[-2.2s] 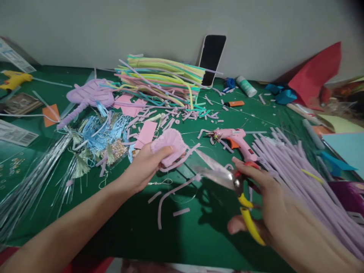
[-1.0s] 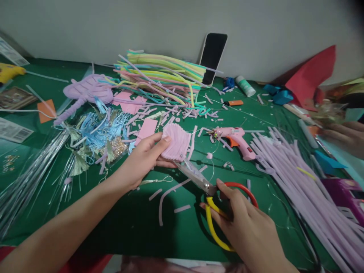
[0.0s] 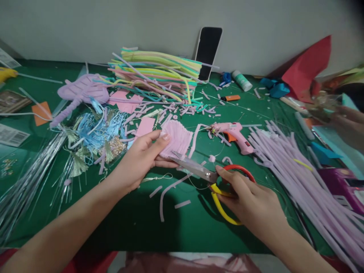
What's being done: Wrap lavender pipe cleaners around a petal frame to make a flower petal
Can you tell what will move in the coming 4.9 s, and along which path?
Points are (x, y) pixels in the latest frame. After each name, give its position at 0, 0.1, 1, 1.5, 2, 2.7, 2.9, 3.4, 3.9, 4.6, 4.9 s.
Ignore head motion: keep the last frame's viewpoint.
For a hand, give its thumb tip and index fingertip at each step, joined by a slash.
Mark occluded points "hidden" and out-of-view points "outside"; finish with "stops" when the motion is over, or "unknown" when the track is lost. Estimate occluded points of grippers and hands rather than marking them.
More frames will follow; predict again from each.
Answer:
lavender pipe cleaner petal on wire stem: (176, 140) (176, 139) (178, 143) (170, 138) (170, 138) (165, 101) (174, 118) (183, 133) (184, 133) (188, 137) (188, 137)
red and yellow handled scissors: (210, 177) (210, 177) (214, 181) (267, 152) (250, 153) (254, 148) stops
left hand: (173, 136)/(172, 146) (174, 137)/(174, 145) (176, 139)/(177, 144) (183, 150)/(173, 134) (179, 157)/(166, 127) (157, 119)/(156, 118) (172, 131)/(174, 137) (181, 141)/(179, 149) (183, 140)/(183, 149) (180, 151)/(175, 155) (179, 153)/(173, 157)
right hand: (224, 184)/(218, 171) (225, 184)/(218, 173) (224, 181)/(224, 182) (261, 155)/(280, 155) (249, 148)/(253, 145) (183, 111)/(186, 125) (192, 128)/(190, 139) (199, 146)/(201, 148) (198, 148)/(202, 149) (193, 149)/(198, 153) (191, 149)/(199, 153)

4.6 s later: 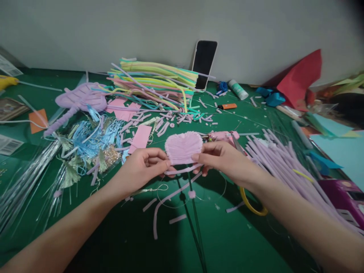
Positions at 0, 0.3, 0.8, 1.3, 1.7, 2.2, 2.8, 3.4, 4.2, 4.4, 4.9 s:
lavender pipe cleaner petal on wire stem: (184, 148) (183, 148) (182, 148) (181, 146) (180, 149) (181, 150) (179, 144) (183, 153) (182, 153) (182, 153) (186, 156)
left hand: (175, 162)/(170, 166) (174, 164)/(168, 168) (173, 162)/(167, 166) (177, 158)/(167, 166) (184, 168)/(182, 160) (185, 170)/(183, 153) (173, 150)/(175, 151) (186, 174)/(178, 173) (184, 171)/(181, 165) (181, 163)/(182, 160) (182, 163)/(185, 154)
right hand: (188, 161)/(194, 164) (186, 161)/(194, 164) (184, 161)/(192, 164) (200, 153)/(196, 162) (198, 164)/(199, 171) (184, 169)/(181, 171) (196, 150)/(181, 166) (184, 173)/(185, 173) (184, 174)/(183, 175) (182, 174)/(180, 171) (180, 178)/(179, 179)

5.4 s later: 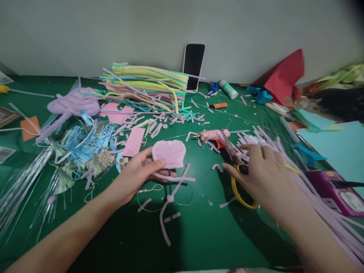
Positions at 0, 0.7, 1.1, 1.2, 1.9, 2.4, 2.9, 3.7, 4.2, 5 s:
red and yellow handled scissors: (237, 160) (224, 186) stops
pink hot glue gun: (216, 136) (216, 136) (219, 136) (223, 135) (224, 145) (217, 148) (216, 148) (216, 148) (216, 148) (218, 144)
left hand: (170, 159)/(170, 153) (176, 171)/(170, 151) (174, 182)/(170, 153) (174, 181)/(170, 154) (172, 172)/(168, 159) (173, 175)/(173, 163) (174, 175)/(176, 159) (174, 175)/(175, 161) (173, 175)/(173, 164) (174, 177)/(168, 164)
right hand: (222, 162)/(236, 150) (221, 167)/(224, 160) (216, 145)/(227, 145) (221, 141)/(231, 142) (221, 157)/(238, 164) (218, 160)/(233, 168) (218, 161)/(233, 168) (218, 160)/(231, 167) (218, 160)/(232, 168) (187, 187)/(186, 180)

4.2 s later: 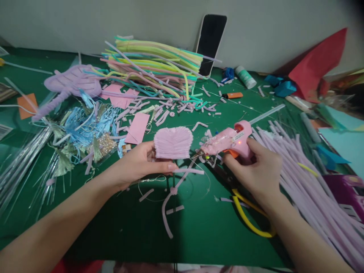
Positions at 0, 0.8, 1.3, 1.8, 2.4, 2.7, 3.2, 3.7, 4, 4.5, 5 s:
left hand: (180, 167)/(180, 154) (181, 169)/(174, 154) (182, 169)/(173, 157) (179, 171)/(171, 154) (180, 169)/(171, 151) (180, 162)/(173, 140) (179, 160)/(173, 141) (180, 161)/(174, 146) (180, 161)/(175, 146) (181, 164)/(177, 147) (181, 172)/(181, 149)
right hand: (228, 154)/(245, 164) (196, 180)/(194, 173) (200, 165)/(196, 164) (192, 169)/(195, 159) (172, 185)/(175, 170) (172, 191)/(174, 173) (180, 174)/(178, 164) (196, 153)/(190, 162) (196, 159)/(191, 160) (192, 160)/(185, 163) (181, 172)/(189, 168)

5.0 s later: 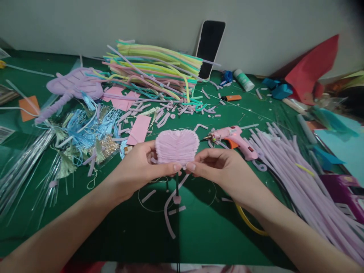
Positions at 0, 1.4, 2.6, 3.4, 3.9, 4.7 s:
lavender pipe cleaner petal on wire stem: (177, 146) (181, 147) (157, 142) (173, 133) (178, 135) (189, 141)
left hand: (183, 174)/(182, 151) (183, 164)/(182, 150) unknown
right hand: (184, 173)/(191, 169) (195, 158)/(192, 165) (163, 149)/(157, 158) (183, 155)/(183, 154) (188, 154)/(185, 159) (187, 164)/(189, 166)

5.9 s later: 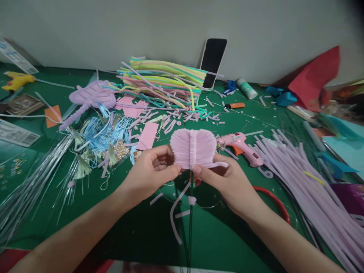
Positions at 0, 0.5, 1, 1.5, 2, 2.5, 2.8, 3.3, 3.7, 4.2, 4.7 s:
left hand: (185, 166)/(180, 165) (183, 161)/(180, 161) (180, 160)/(178, 155) (186, 162)/(175, 158) (192, 171)/(183, 170) (193, 176)/(179, 172) (194, 179)/(186, 172) (188, 180)/(183, 179) (189, 182)/(184, 178) (185, 169)/(186, 184) (180, 166)/(178, 186)
right hand: (189, 169)/(192, 170) (191, 166)/(194, 169) (190, 166)/(192, 170) (191, 169)/(191, 168) (194, 164)/(202, 156) (201, 165)/(199, 169) (205, 165)/(203, 169) (192, 173)/(192, 174) (192, 171)/(192, 173) (192, 172)/(192, 173) (190, 169)/(190, 173)

